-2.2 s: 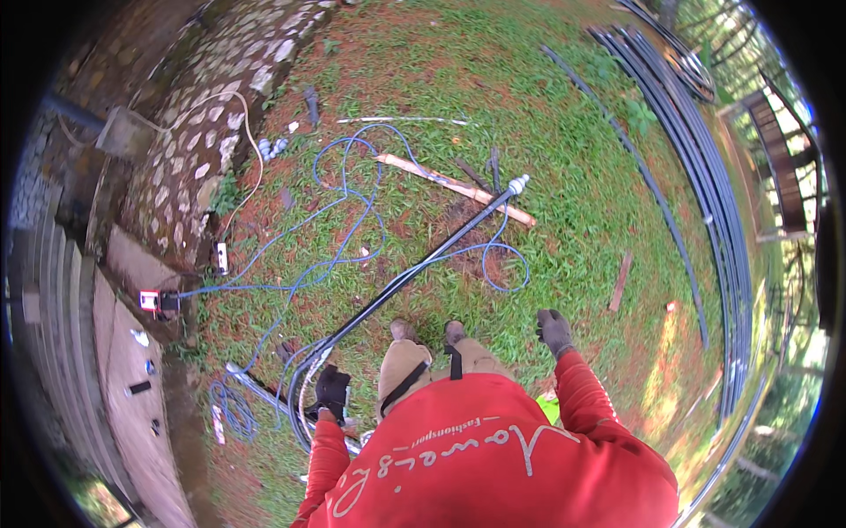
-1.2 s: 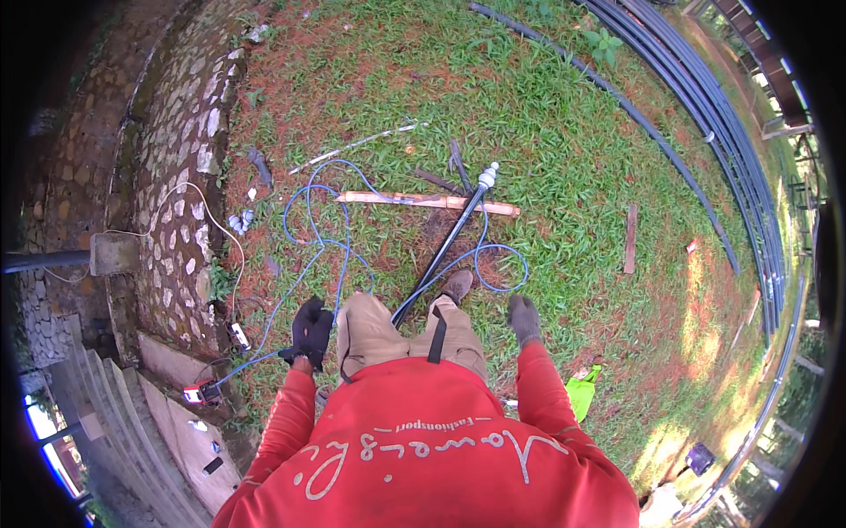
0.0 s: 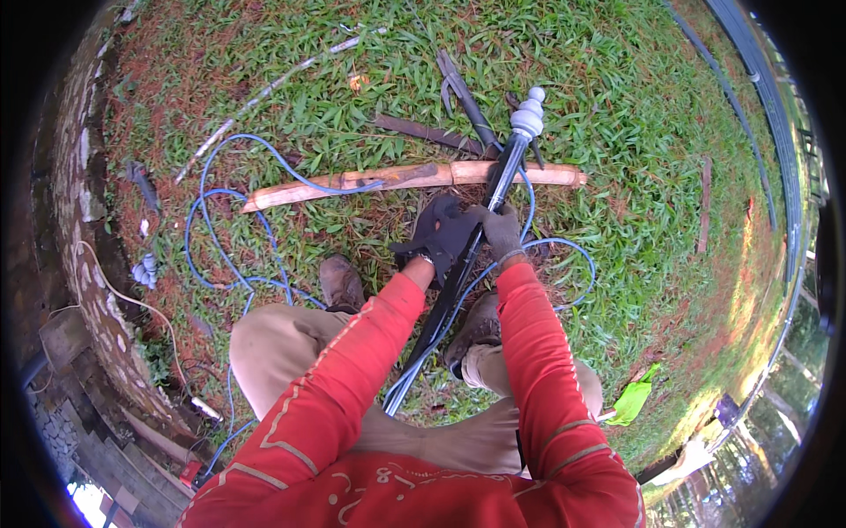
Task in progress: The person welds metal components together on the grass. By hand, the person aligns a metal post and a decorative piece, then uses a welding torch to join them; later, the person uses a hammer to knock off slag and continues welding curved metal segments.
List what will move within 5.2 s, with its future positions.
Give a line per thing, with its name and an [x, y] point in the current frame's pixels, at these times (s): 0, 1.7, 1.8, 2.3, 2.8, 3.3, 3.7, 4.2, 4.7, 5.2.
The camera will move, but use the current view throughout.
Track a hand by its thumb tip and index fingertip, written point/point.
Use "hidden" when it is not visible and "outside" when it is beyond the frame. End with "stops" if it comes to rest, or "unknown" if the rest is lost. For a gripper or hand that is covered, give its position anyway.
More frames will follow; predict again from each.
black metal post with white finial: [472, 248] [410, 229] [412, 231] [415, 228] [410, 228] [408, 226] [408, 227] [401, 227] [396, 224] [402, 231]
dark-handled pliers: [531, 136] [531, 136] [531, 136] [514, 112] [435, 173] [426, 177] [423, 175] [423, 177] [434, 176] [575, 251]
blue electrode holder cable: [524, 247] [506, 249] stops
left hand: [481, 213]/[465, 199] [418, 218]/[403, 212] [419, 219]/[404, 213] [414, 215]/[399, 210] [413, 214]/[398, 208] [414, 214]/[399, 206] [415, 213]/[400, 204] [416, 211]/[398, 202] [412, 209]/[399, 205] [345, 202]/[356, 152]
right hand: [479, 209]/[494, 212] [506, 132]/[517, 129] [511, 129]/[523, 125] [528, 130]/[542, 134] [476, 203]/[491, 206] [458, 202]/[473, 200] [457, 199]/[471, 196] [450, 197]/[466, 195] [457, 197]/[471, 198] [565, 253]/[566, 260]

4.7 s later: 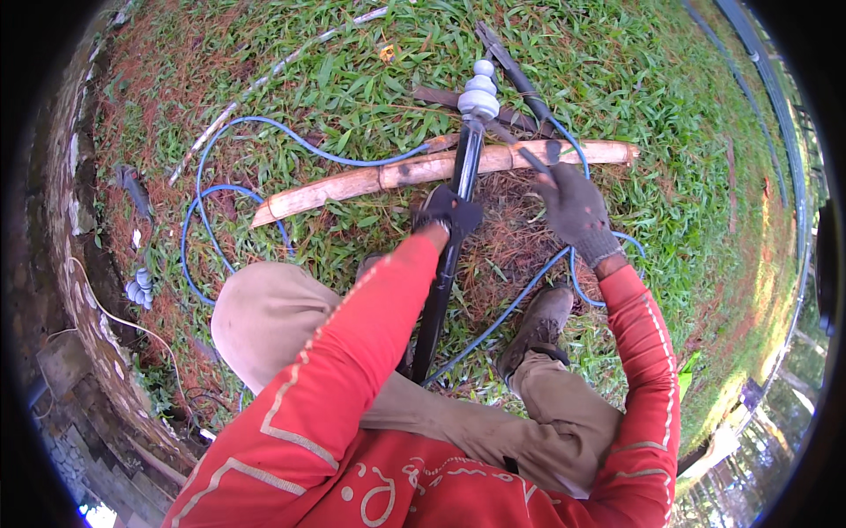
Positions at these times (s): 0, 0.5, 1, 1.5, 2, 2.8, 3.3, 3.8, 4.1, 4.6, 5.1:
black metal post with white finial: [453, 222] [467, 227] [460, 216] [469, 214] [466, 216] [462, 213] [462, 213] [456, 236] stops
pale wooden plank: [442, 165] [442, 165] [449, 169] [443, 139] [449, 143] [437, 140] stops
dark-handled pliers: [524, 152] [639, 247] [610, 252] stops
welding electrode holder with rod: [514, 74] [514, 74] [514, 74] [514, 74] [514, 74] [517, 73] [542, 46] [684, 127] [694, 218] [622, 220] [601, 213]
blue ground cable: [241, 119] [241, 119] [241, 119] [260, 107] [256, 109] [244, 115] stops
left hand: [479, 200]/[460, 197] [397, 192]/[410, 135] [388, 191]/[400, 149] [410, 130]/[411, 122] [412, 157]/[418, 144] [397, 159]/[388, 126] [441, 211]/[431, 180] [464, 196]/[437, 193] [473, 208]/[449, 205] [470, 206]/[459, 195] [469, 204]/[458, 196]
right hand: [542, 180]/[555, 184] [628, 251]/[626, 260] [433, 262]/[444, 253] [433, 280]/[447, 265] [433, 280]/[447, 261] [534, 86]/[544, 79] [558, 75]/[573, 67] [658, 167]/[664, 152] [680, 263]/[695, 233] [643, 268]/[663, 219] [625, 261]/[643, 212]

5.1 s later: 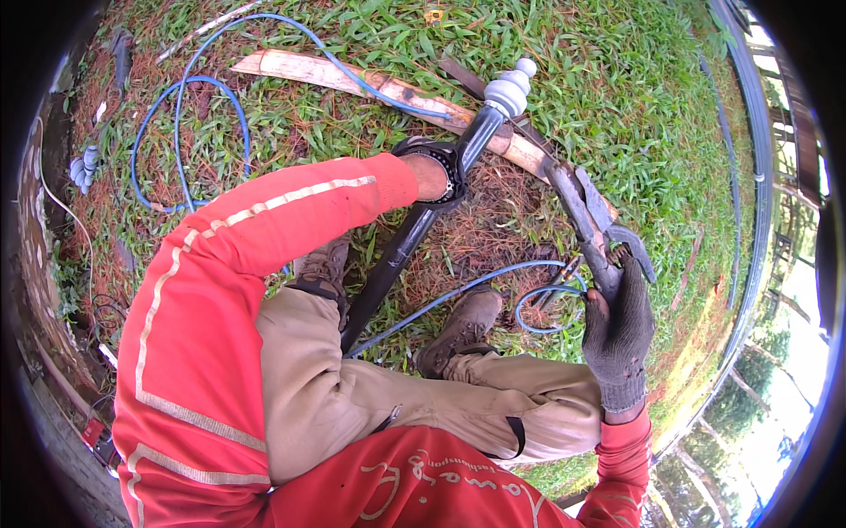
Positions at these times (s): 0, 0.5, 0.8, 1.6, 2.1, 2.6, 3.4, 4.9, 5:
left hand: [446, 185]/[437, 173] [449, 183]/[438, 172] [450, 181]/[440, 172] [451, 183]/[441, 171] [447, 180]/[442, 174] [461, 185]/[454, 173] [454, 182]/[446, 169] stops

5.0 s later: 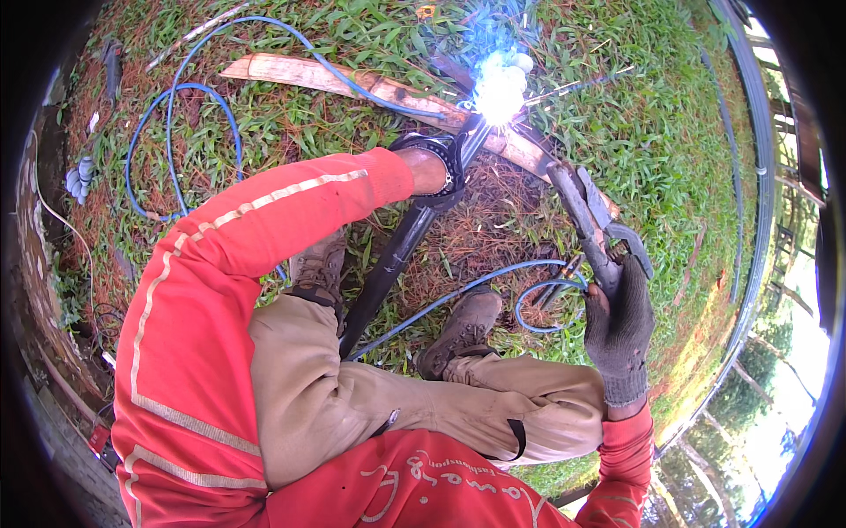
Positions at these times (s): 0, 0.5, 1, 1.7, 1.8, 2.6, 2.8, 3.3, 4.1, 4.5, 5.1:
welding electrode holder with rod: [591, 235] [613, 231] [598, 232] [589, 228] [590, 229] [596, 230] [593, 230] [598, 224] [557, 217] stops
blue electrode holder cable: [529, 264] [528, 263] [528, 263] [526, 262] [527, 263] [526, 262] [525, 262] [519, 261] [378, 325] stops
left hand: [439, 175]/[438, 169] [440, 182]/[436, 172] [441, 177]/[435, 170] [433, 180]/[432, 173] [435, 179]/[433, 172] [444, 189]/[438, 175] [446, 187]/[442, 172] [475, 191]/[471, 196] [596, 263]/[588, 276] stops
right hand: [594, 287]/[622, 253] [608, 285]/[638, 251] [598, 286]/[626, 254] [592, 282]/[621, 246] [592, 282]/[621, 247] [595, 282]/[627, 248] [594, 282]/[624, 249] [598, 282]/[631, 244] [582, 285]/[599, 245] stops

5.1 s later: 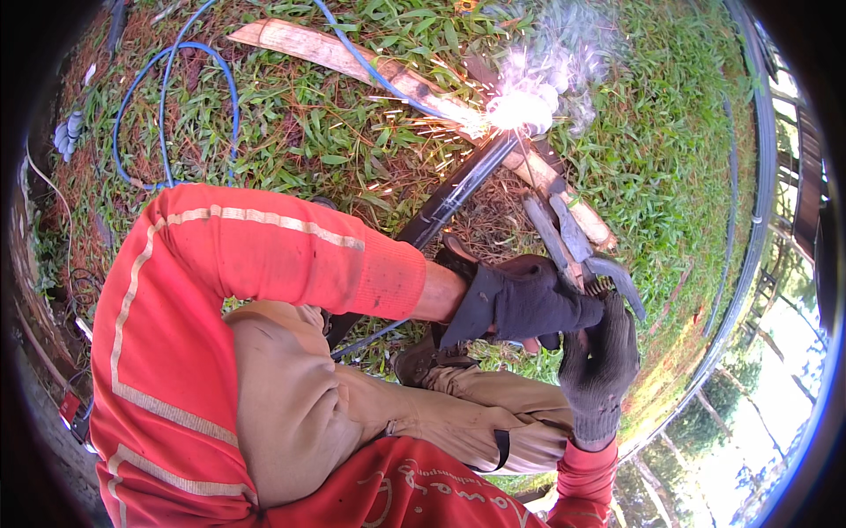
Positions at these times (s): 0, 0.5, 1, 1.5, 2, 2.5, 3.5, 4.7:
welding electrode holder with rod: [568, 256] [568, 260] [567, 257] [568, 254] [565, 259] [566, 258] [642, 278] [539, 270]
blue electrode holder cable: [370, 338] [369, 340] [372, 338] [373, 337] [372, 338] [372, 339] [574, 305] [511, 293]
left hand: [601, 312]/[591, 316] [595, 317]/[589, 325] [595, 314]/[588, 314] [602, 307]/[589, 318] [593, 316]/[589, 314] [599, 314]/[588, 319] [548, 331]/[540, 315] [404, 222]/[376, 215]
right hand: [579, 324]/[603, 288] [582, 328]/[605, 291] [580, 323]/[603, 284] [578, 317]/[604, 283] [578, 324]/[603, 287] [581, 323]/[604, 285] [618, 321]/[657, 297] [523, 291]/[550, 278]

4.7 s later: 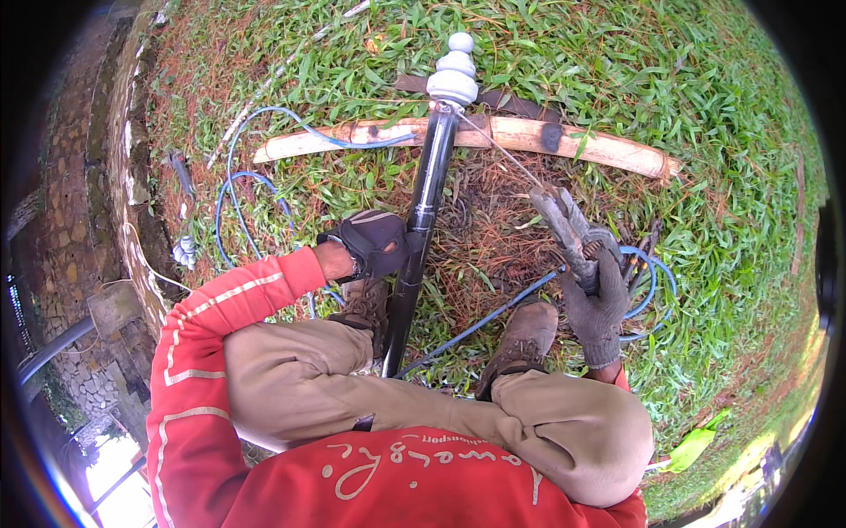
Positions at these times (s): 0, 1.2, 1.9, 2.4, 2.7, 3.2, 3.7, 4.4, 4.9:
welding electrode holder with rod: [572, 242] [569, 237] [572, 239] [571, 238] [570, 237] [539, 249] [551, 249] [600, 224] [579, 242]
right hand: [563, 273]/[588, 246] [563, 269]/[583, 242] [568, 271]/[586, 246] [567, 268]/[585, 245] [569, 272]/[586, 243] [569, 270]/[576, 249] [571, 271]/[572, 250] stops

